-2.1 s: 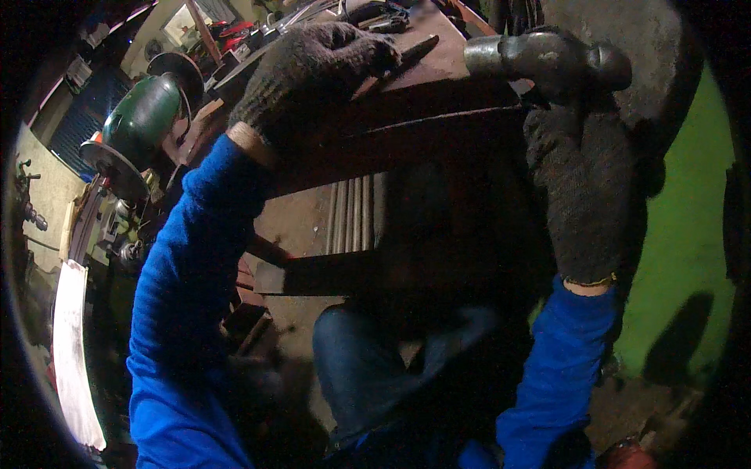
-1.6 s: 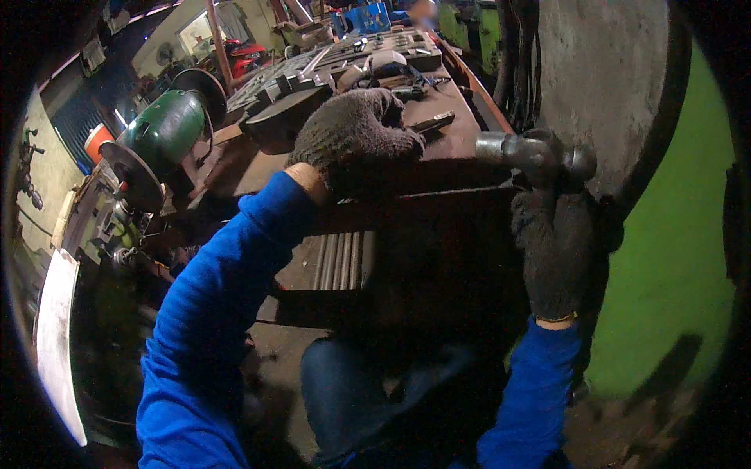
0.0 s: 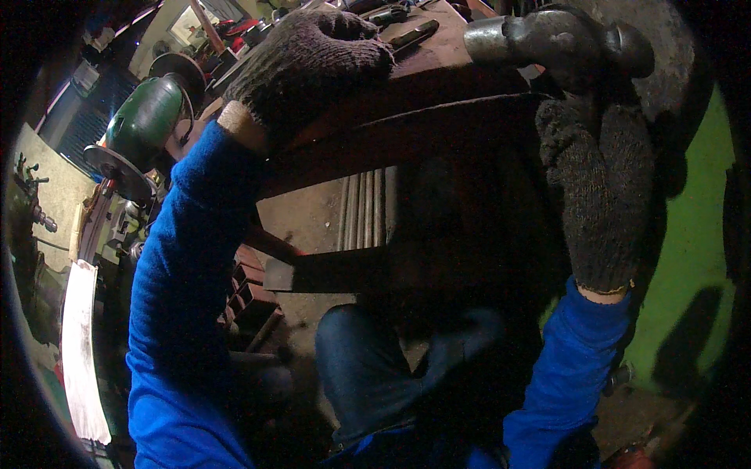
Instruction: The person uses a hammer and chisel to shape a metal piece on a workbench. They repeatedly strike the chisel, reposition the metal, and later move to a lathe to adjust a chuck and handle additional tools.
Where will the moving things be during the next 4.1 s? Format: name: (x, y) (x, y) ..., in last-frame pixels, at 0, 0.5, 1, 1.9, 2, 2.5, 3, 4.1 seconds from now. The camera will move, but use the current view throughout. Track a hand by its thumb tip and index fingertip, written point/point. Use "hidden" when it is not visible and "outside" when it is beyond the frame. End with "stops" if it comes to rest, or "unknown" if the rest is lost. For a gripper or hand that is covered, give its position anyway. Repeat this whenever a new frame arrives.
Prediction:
steel ball-peen hammer: (568, 56) (566, 58) (567, 55) outside outside (331, 67) (340, 49) (340, 49)
short chisel-like steel bar: (406, 39) (401, 41) (415, 41) (262, 127) (298, 227) (241, 284) hidden hidden
left hand: (381, 49)/(377, 52) (365, 30)/(364, 40) (390, 44)/(382, 51) (268, 212)/(239, 171) (291, 280)/(265, 233) (235, 312)/(230, 263) unknown
right hand: (592, 150)/(600, 116) (566, 133)/(579, 86) (576, 110)/(579, 71) (498, 14)/outside (383, 20)/outside (375, 72)/(339, 47) unknown

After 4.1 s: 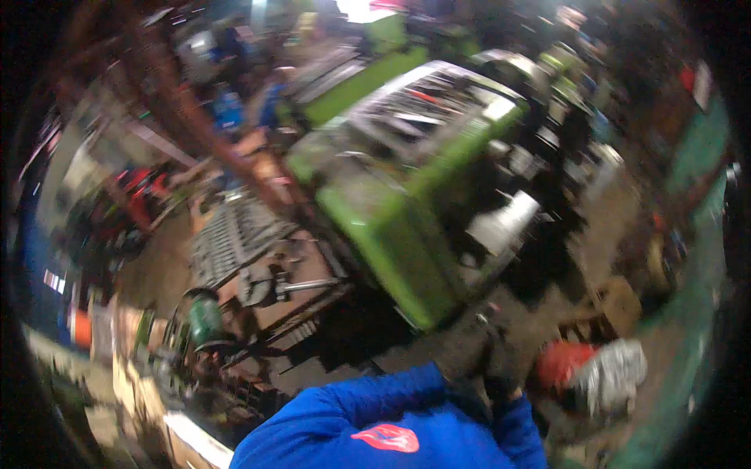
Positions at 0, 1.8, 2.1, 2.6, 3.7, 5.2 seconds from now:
short chisel-like steel bar: hidden (625, 139) (614, 123) (607, 131) (599, 147) (490, 256)
left hand: (492, 329)/(498, 315) (605, 118)/(612, 126) (602, 117)/(603, 116) (600, 128)/(597, 124) (576, 226)/(567, 229) (512, 377)/(492, 381)
right hand: (479, 348)/(478, 325) (641, 143)/(629, 137) (626, 126)/(618, 117) (613, 132)/(608, 131) (606, 148)/(600, 149) (511, 257)/(498, 263)

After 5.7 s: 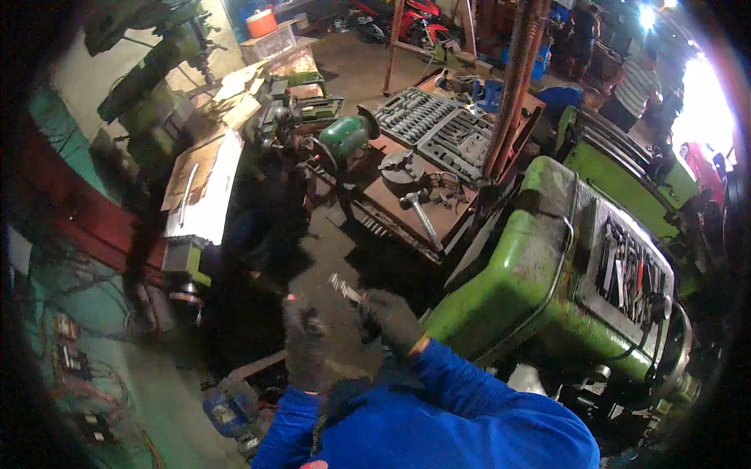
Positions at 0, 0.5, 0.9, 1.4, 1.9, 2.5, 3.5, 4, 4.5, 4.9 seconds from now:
short chisel-like steel bar: (349, 292) (435, 149) (498, 99) (530, 110) (541, 119) (537, 119) hidden hidden hidden hidden
left hand: (313, 321)/(300, 301) (313, 244)/(307, 227) (380, 149)/(378, 138) (449, 131)/(440, 119) (448, 135)/(436, 125) (446, 139)/(435, 126) (454, 121)/(445, 115) (297, 156)/(303, 160) (275, 166)/(274, 167) (296, 138)/(295, 140)
right hand: (362, 307)/(357, 309) (430, 159)/(425, 162) (499, 108)/(494, 111) (529, 117)/(530, 117) (543, 124)/(545, 126) (542, 118)/(544, 120) (538, 125)/(543, 118) (470, 135)/(463, 133) (386, 138)/(389, 134) (394, 146)/(398, 146)

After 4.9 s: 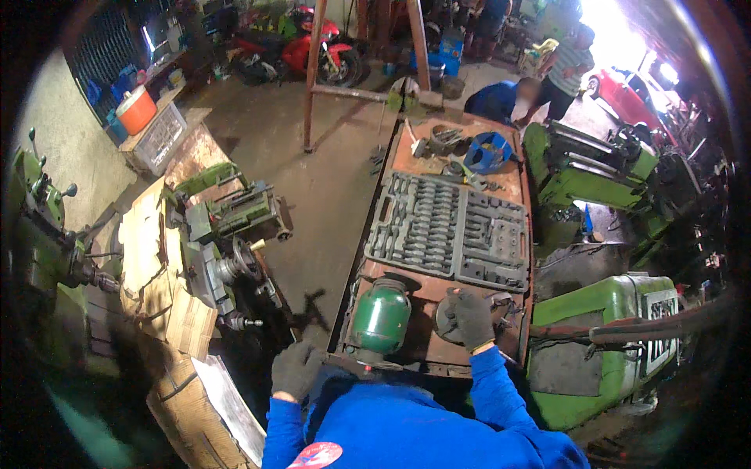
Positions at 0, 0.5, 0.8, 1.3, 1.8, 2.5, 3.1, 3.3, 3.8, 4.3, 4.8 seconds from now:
left hand: (322, 354)/(314, 349) (328, 279)/(324, 274) (320, 223)/(339, 229) (318, 202)/(360, 191) (355, 236)/(371, 229) (456, 439)/(462, 434) (546, 446)/(550, 438) (576, 461)/(591, 451) outside/(587, 461) (608, 457)/(610, 448) (648, 446)/(650, 442)
right hand: (453, 304)/(452, 298) (506, 375)/(515, 364) (474, 336)/(483, 332) (374, 221)/(382, 203) (472, 408)/(472, 394) outside outside outside outside outside outside

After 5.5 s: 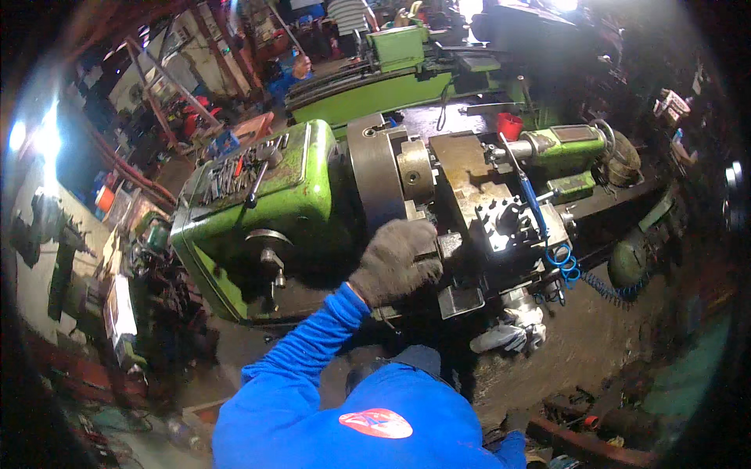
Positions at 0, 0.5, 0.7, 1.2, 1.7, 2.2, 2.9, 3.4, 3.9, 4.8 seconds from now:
left hand: (440, 267)/(435, 232) (404, 130)/(391, 118) (406, 134)/(387, 127) (381, 129)/(367, 116) (402, 134)/(392, 128) (412, 133)/(398, 128) (408, 126)/(399, 115) (400, 359)/(394, 354) (403, 373)/(388, 372) (483, 222)/(465, 219)
right hand: (507, 413)/(509, 409) (536, 398)/(536, 396) (535, 401)/(535, 400) (568, 330)/(566, 332) (550, 380)/(552, 377) (542, 370)/(543, 372) (544, 374)/(549, 373) (550, 392)/(550, 394) (564, 345)/(566, 344) (597, 164)/(599, 153)

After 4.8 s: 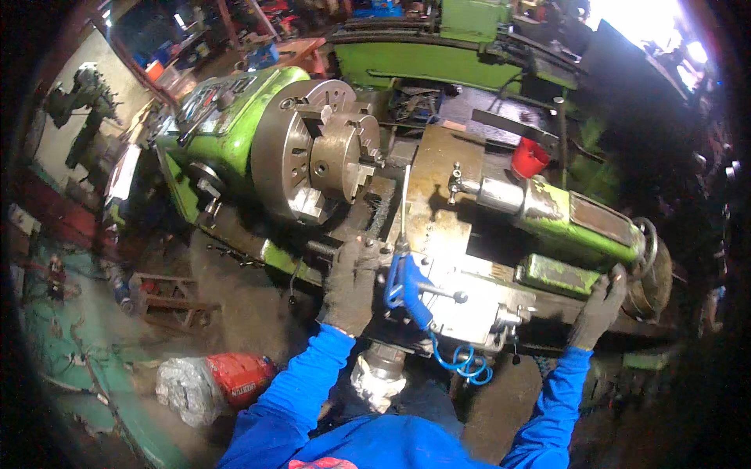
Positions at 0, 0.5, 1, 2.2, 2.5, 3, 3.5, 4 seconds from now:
left hand: (369, 261)/(360, 244) (356, 284)/(342, 251) (319, 208)/(304, 174) (325, 120)/(317, 106) (328, 124)/(319, 108) (314, 150)/(303, 131) (309, 191)/(297, 175) (324, 255)/(319, 234)
right hand: (603, 280)/(617, 268) (586, 208)/(597, 192) (587, 189)/(600, 175) (582, 180)/(595, 180) (587, 183)/(596, 180) (583, 180)/(594, 182) (581, 178)/(591, 179) (575, 180)/(584, 182)

